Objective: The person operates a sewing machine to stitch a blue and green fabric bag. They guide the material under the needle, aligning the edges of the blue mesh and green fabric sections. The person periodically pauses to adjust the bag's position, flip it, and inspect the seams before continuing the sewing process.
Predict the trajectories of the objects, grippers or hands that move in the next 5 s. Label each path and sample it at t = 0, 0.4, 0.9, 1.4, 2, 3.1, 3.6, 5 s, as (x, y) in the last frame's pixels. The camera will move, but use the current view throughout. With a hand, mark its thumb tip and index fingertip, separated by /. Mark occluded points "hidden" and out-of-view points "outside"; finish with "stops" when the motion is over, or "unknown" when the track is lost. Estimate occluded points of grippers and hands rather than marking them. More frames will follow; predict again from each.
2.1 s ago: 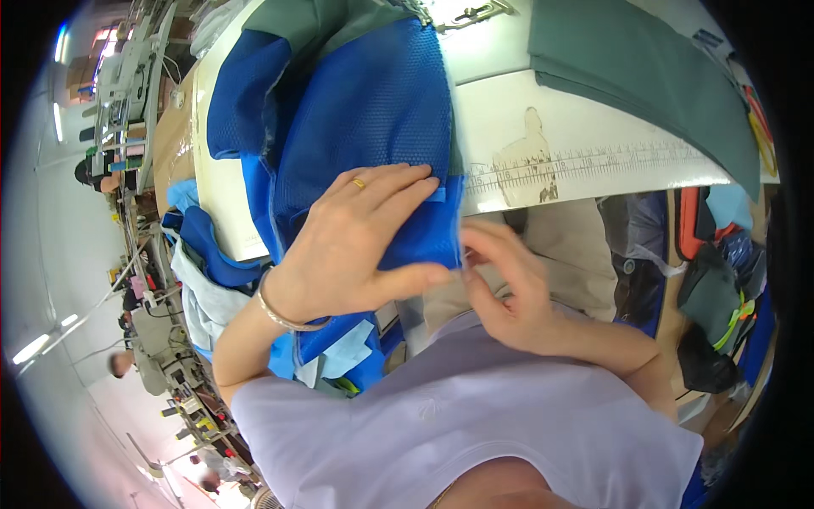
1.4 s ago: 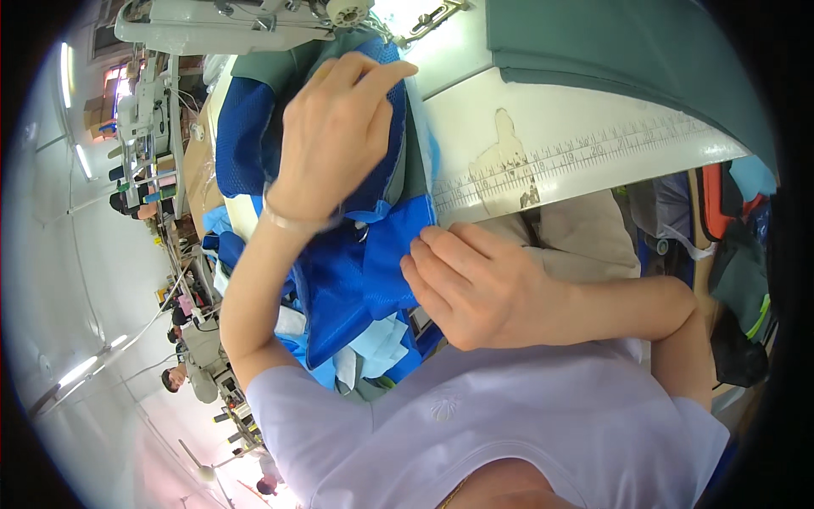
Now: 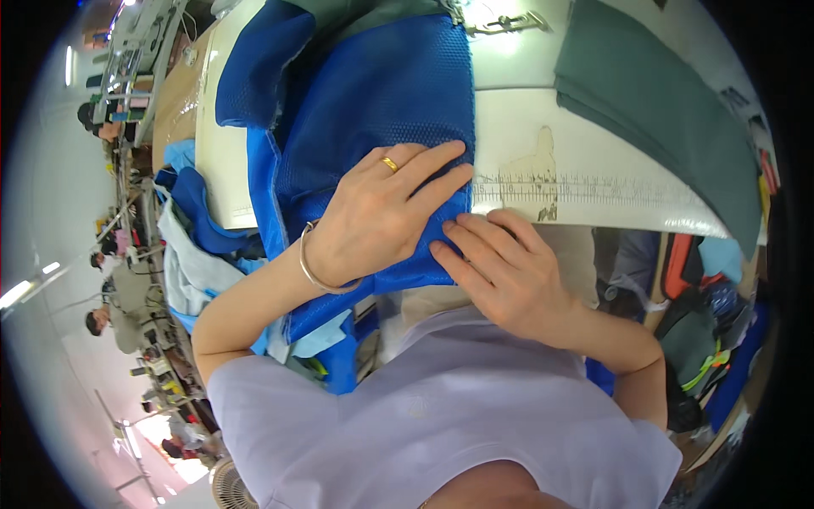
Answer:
blue and green fabric bag: (350, 134) (361, 133) (357, 103) (338, 78) (347, 73) (347, 77) (344, 85) (346, 75)
left hand: (417, 201)/(459, 167) (441, 221)/(469, 177) (449, 156)/(473, 120) (436, 82)/(463, 52) (429, 74)/(447, 57) (434, 69)/(446, 51) (426, 80)/(451, 62) (443, 78)/(457, 66)
right hand: (462, 270)/(451, 243) (479, 278)/(457, 248) (488, 222)/(462, 194) (488, 152)/(462, 122) (478, 158)/(461, 128) (483, 156)/(462, 130) (485, 153)/(465, 127) (493, 153)/(473, 130)

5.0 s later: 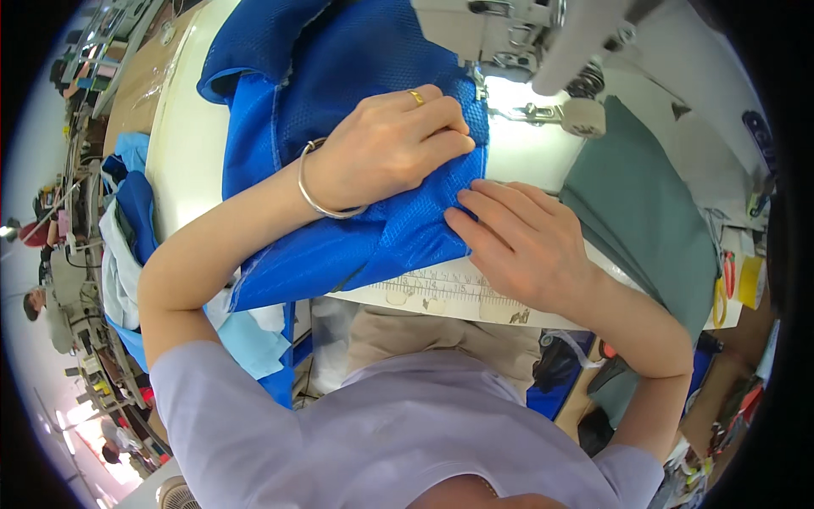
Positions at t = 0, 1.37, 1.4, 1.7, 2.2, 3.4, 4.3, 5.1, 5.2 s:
blue and green fabric bag: (337, 121) (336, 97) (338, 97) (341, 94) (342, 99) (283, 177) (294, 172) (278, 137) (277, 135)
left hand: (443, 148)/(463, 141) (444, 83)/(464, 85) (443, 82)/(463, 84) (449, 78)/(469, 80) (448, 91)/(466, 96) (241, 152)/(245, 133) (282, 151)/(298, 140) (256, 125)/(259, 102) (248, 133)/(262, 122)
right hand: (476, 240)/(464, 216) (581, 82)/(581, 65) (579, 80)/(578, 65) (581, 80)/(579, 66) (578, 71)/(579, 58) (519, 155)/(518, 147) (336, 145)/(342, 136) (370, 74)/(353, 65) (379, 71)/(353, 68)

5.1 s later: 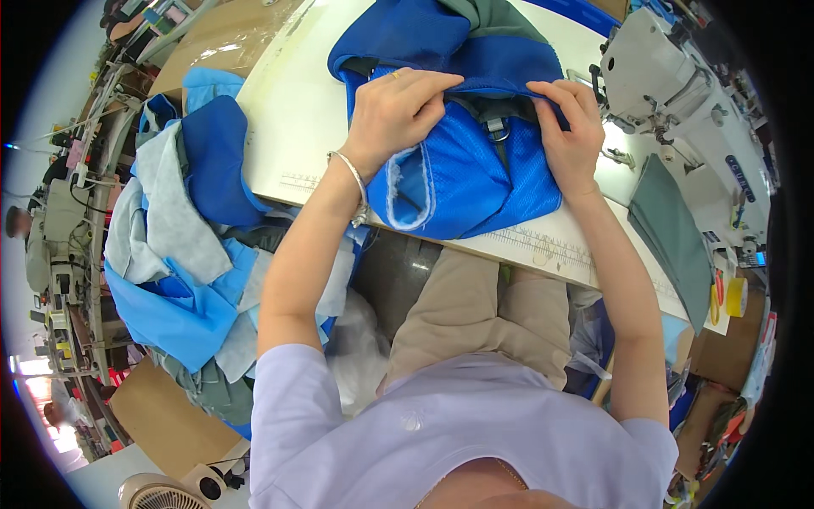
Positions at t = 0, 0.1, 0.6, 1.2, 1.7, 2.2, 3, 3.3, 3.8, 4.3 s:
blue and green fabric bag: (452, 112) (452, 110) (463, 105) (445, 136) (389, 146) (337, 215) (345, 244) (354, 242) (333, 108) (386, 98)
left hand: (434, 94)/(457, 77) (429, 96)/(453, 93) (396, 91)/(405, 99) (378, 105)/(377, 95) (326, 172)/(337, 142) (97, 168)/(131, 112) (155, 143)/(181, 102) (162, 120)/(188, 83) (210, 99)/(220, 98) (364, 163)/(366, 111)
right hand: (537, 97)/(536, 87) (542, 98)/(533, 89) (549, 105)/(532, 94) (478, 203)/(464, 181) (566, 231)/(553, 216) (549, 210)/(560, 156) (541, 222)/(536, 184) (548, 222)/(550, 180) (547, 235)/(543, 204) (544, 246)/(537, 228)

